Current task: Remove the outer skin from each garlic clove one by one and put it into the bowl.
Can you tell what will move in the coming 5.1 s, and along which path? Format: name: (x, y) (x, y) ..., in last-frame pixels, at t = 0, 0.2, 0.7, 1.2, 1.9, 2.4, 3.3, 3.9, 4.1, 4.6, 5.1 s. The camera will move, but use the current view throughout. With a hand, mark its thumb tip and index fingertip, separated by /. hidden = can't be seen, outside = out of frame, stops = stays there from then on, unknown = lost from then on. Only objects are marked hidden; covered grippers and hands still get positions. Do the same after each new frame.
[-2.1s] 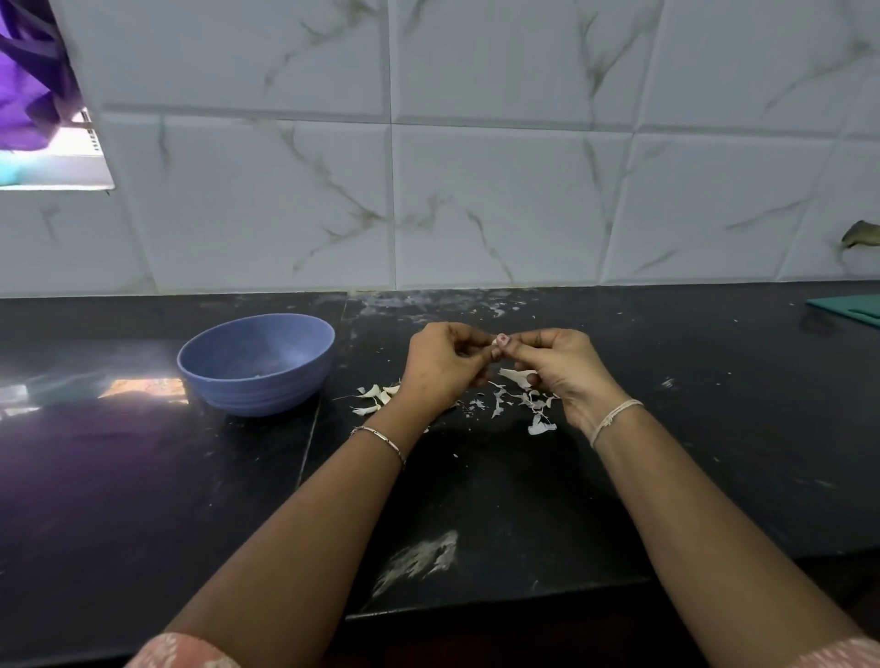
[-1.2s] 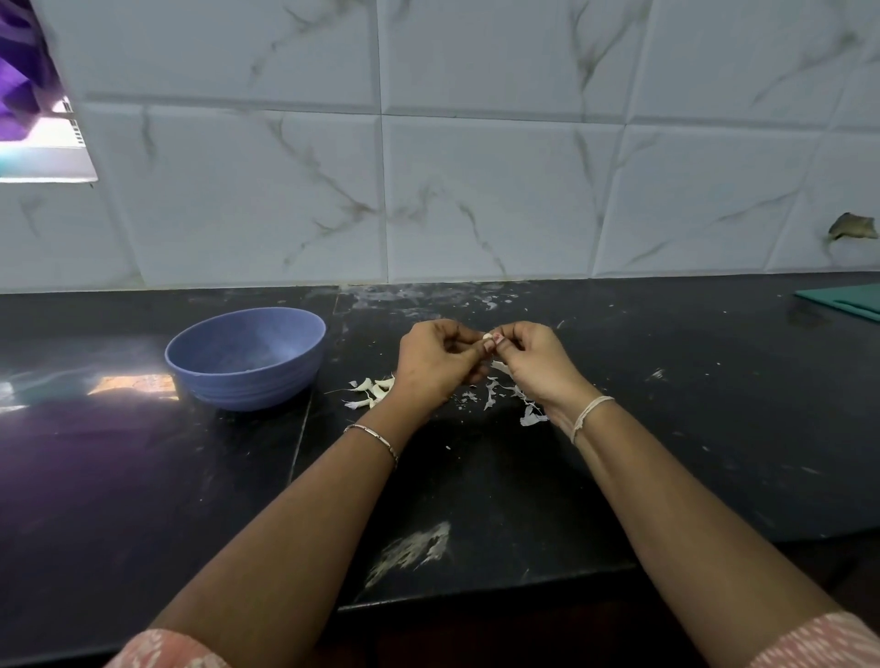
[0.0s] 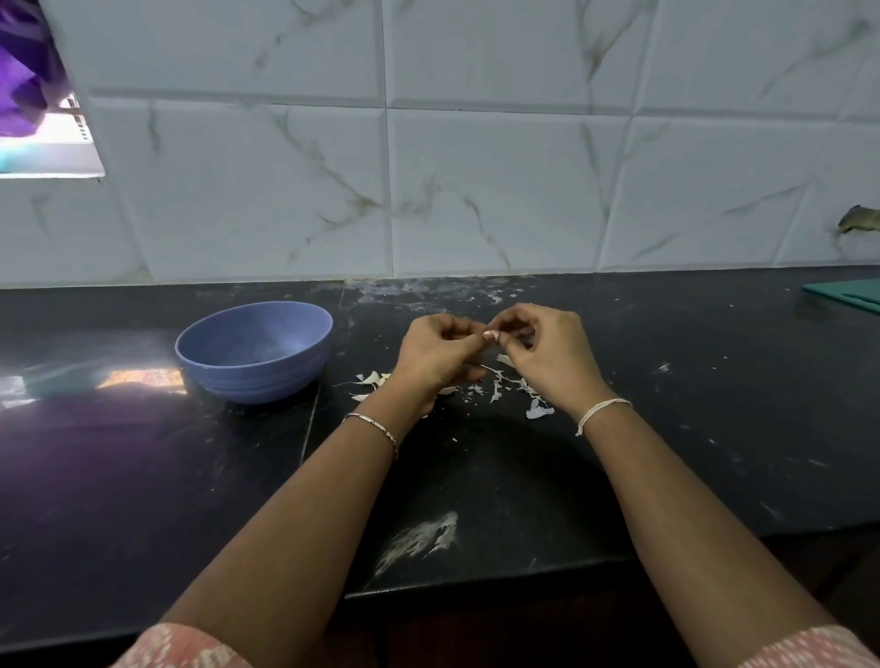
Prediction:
left hand: (492, 336)/(486, 336) (491, 334)/(488, 331) (487, 329)/(487, 327) (490, 332)/(491, 333) (489, 331)/(481, 328) (487, 331)/(490, 332) (490, 340)/(488, 332) (321, 302)/(316, 297) (274, 341)/(279, 344) (377, 311)/(367, 307) (468, 335)/(466, 336)
right hand: (494, 336)/(490, 331) (495, 333)/(493, 331) (499, 328)/(497, 331) (518, 326)/(512, 329) (497, 326)/(495, 325) (507, 319)/(501, 322) (524, 313)/(516, 319) (457, 344)/(453, 340) (385, 391)/(384, 387) (403, 390)/(392, 373) (490, 384)/(484, 376)

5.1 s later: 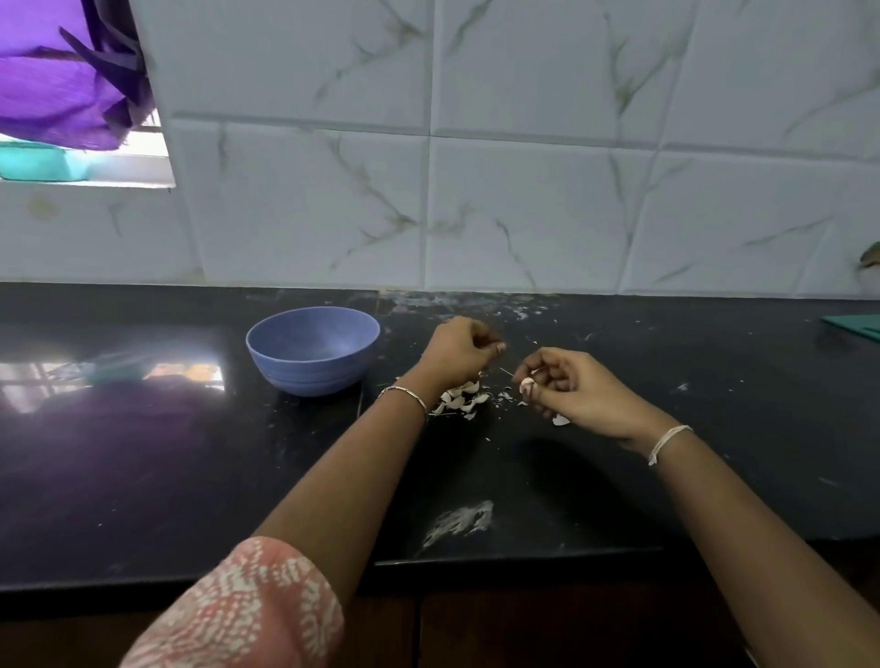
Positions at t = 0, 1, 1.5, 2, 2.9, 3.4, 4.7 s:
garlic clove: (527, 384) (488, 411) (467, 426) (483, 339) (522, 339) stops
left hand: (501, 346)/(498, 347) (438, 339)/(450, 365) (429, 328)/(446, 352) (476, 364)/(497, 325) (521, 340)/(517, 337) stops
right hand: (522, 391)/(516, 383) (476, 425)/(477, 427) (467, 418)/(464, 420) (489, 349)/(487, 340) (515, 327)/(518, 342) (519, 340)/(516, 341) (513, 337)/(517, 334)

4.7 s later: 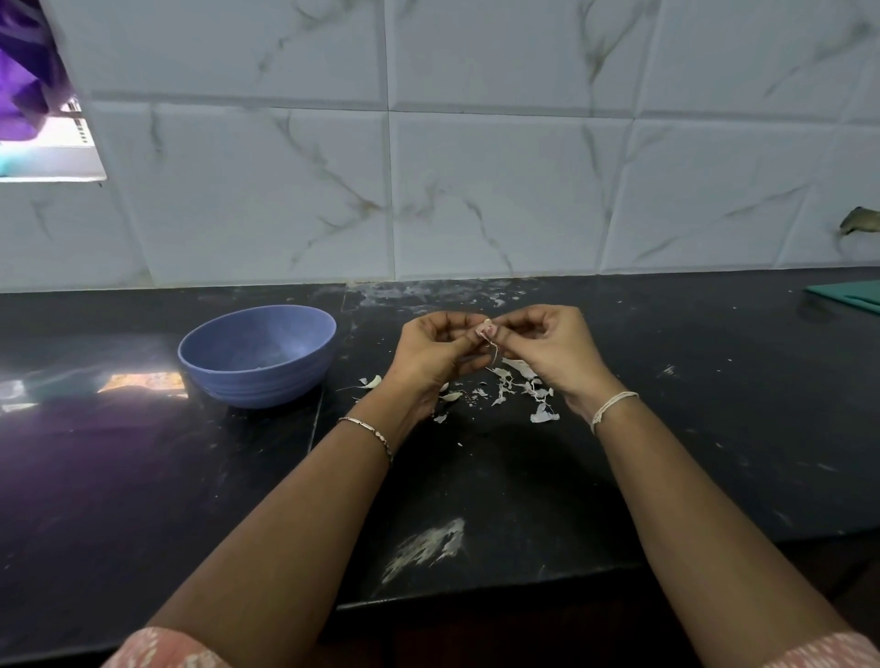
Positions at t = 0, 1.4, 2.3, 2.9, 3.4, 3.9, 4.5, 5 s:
right hand: (484, 329)/(487, 325) (496, 335)/(502, 339) (496, 331)/(498, 338) (498, 335)/(495, 331) (513, 330)/(508, 327) (533, 332)/(527, 337) (495, 332)/(495, 329) (494, 337)/(499, 339)

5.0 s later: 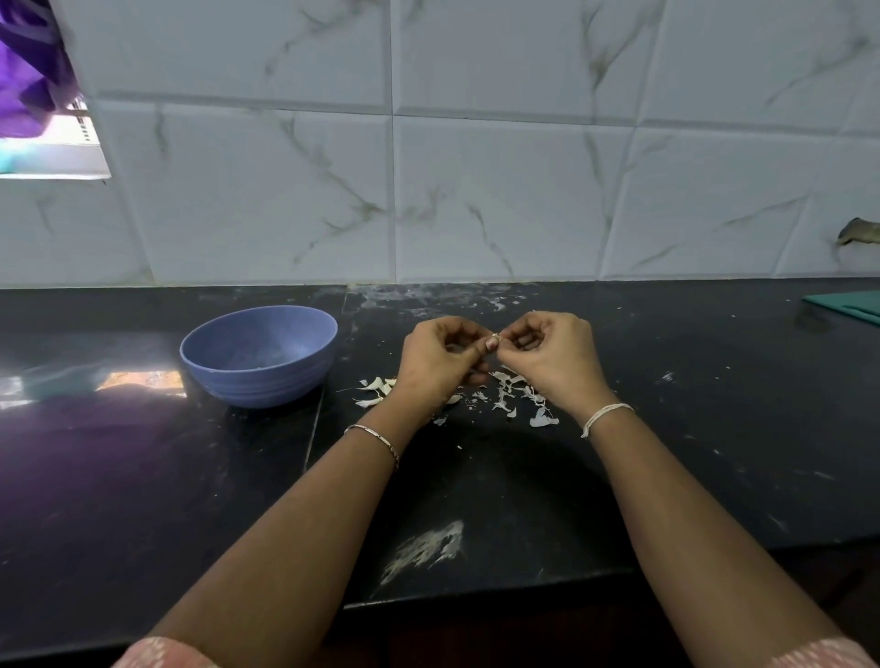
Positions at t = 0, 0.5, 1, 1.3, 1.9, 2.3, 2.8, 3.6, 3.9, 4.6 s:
right hand: (495, 341)/(500, 343) (510, 339)/(506, 343) (489, 337)/(491, 326) (492, 332)/(494, 329) (493, 332)/(498, 329) (491, 336)/(500, 330) (491, 331)/(501, 328) (489, 337)/(497, 337) (495, 334)/(500, 334) (487, 337)/(493, 331)

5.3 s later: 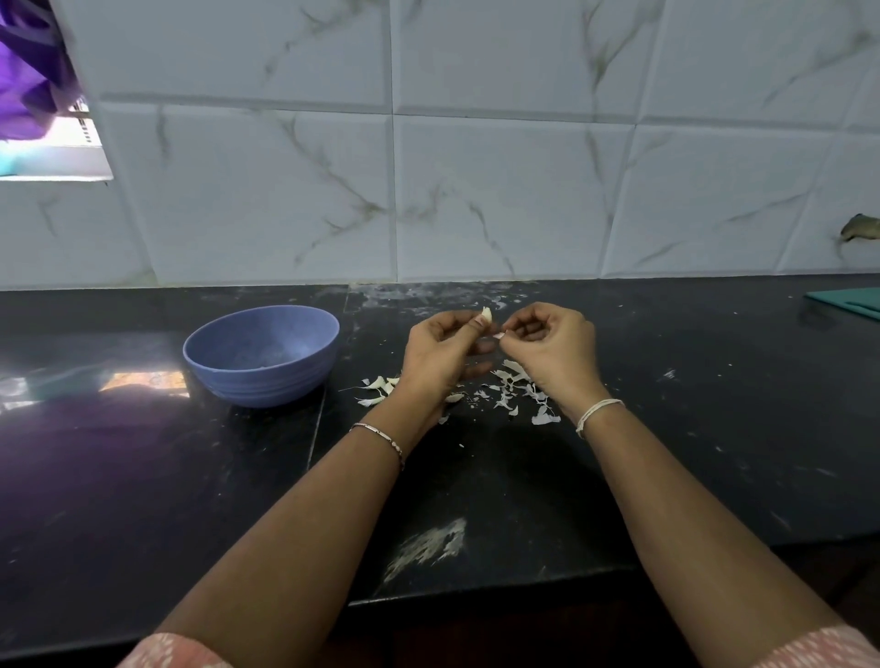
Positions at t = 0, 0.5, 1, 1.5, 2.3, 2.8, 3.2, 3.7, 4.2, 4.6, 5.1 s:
garlic clove: (485, 315) (484, 327) (497, 333) (491, 323) hidden hidden hidden hidden hidden hidden hidden
garlic clove: hidden hidden hidden hidden hidden hidden (394, 324) (430, 377) (434, 384) (450, 340) (447, 433)
left hand: (489, 317)/(489, 320) (484, 327)/(495, 340) (483, 332)/(478, 338) (492, 321)/(492, 331) (290, 311)/(286, 309) (328, 298)/(332, 301) (367, 329)/(375, 314) (424, 382)/(413, 378) (431, 388)/(426, 390) (413, 366)/(403, 373) (413, 367)/(397, 380)
right hand: (501, 337)/(504, 332) (501, 334)/(497, 318) (494, 335)/(487, 327) (491, 335)/(500, 324) (404, 370)/(394, 371) (372, 365)/(376, 370) (398, 317)/(396, 317) (440, 377)/(434, 375) (434, 388)/(436, 382) (452, 338)/(451, 333) (445, 428)/(444, 430)

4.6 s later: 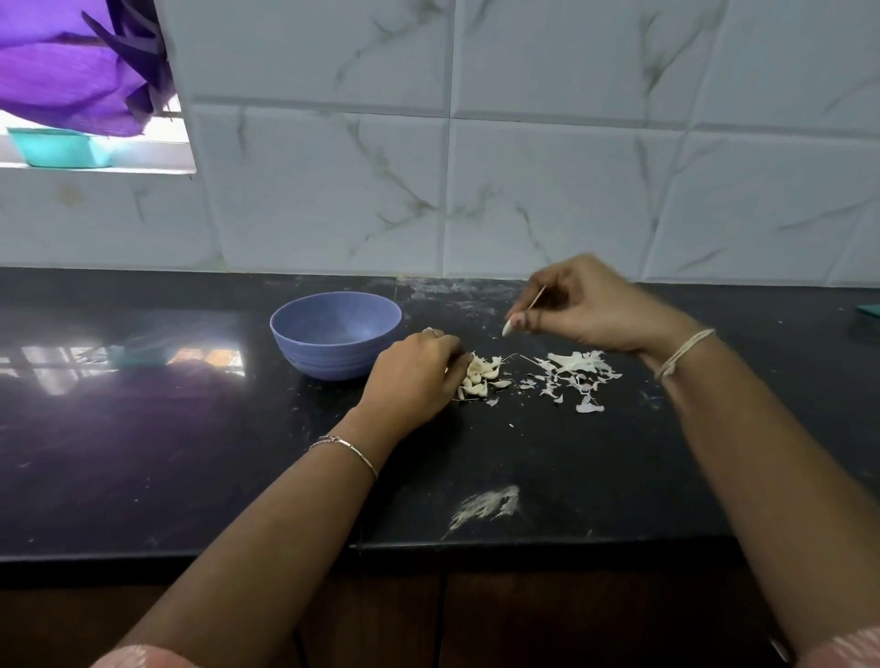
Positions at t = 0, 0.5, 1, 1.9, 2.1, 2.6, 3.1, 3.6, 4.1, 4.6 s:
garlic clove: (509, 328) (498, 414) (507, 340) (541, 328) (542, 325) (546, 311) (546, 316) (550, 323) stops
left hand: (470, 351)/(458, 358) (469, 352)/(453, 364) (508, 363)/(501, 328) (543, 336)/(544, 324) (543, 336)/(546, 327) (550, 313)/(547, 315) (552, 319)/(543, 320) (550, 319)/(546, 325) (543, 312)/(550, 323) (556, 331)/(548, 329)
right hand: (510, 326)/(510, 322) (496, 409)/(496, 410) (508, 332)/(506, 344) (540, 324)/(547, 327) (543, 322)/(546, 324) (556, 321)/(551, 326) (556, 314)/(561, 314) (550, 324)/(547, 320) (564, 313)/(566, 311) (556, 318)/(557, 312)

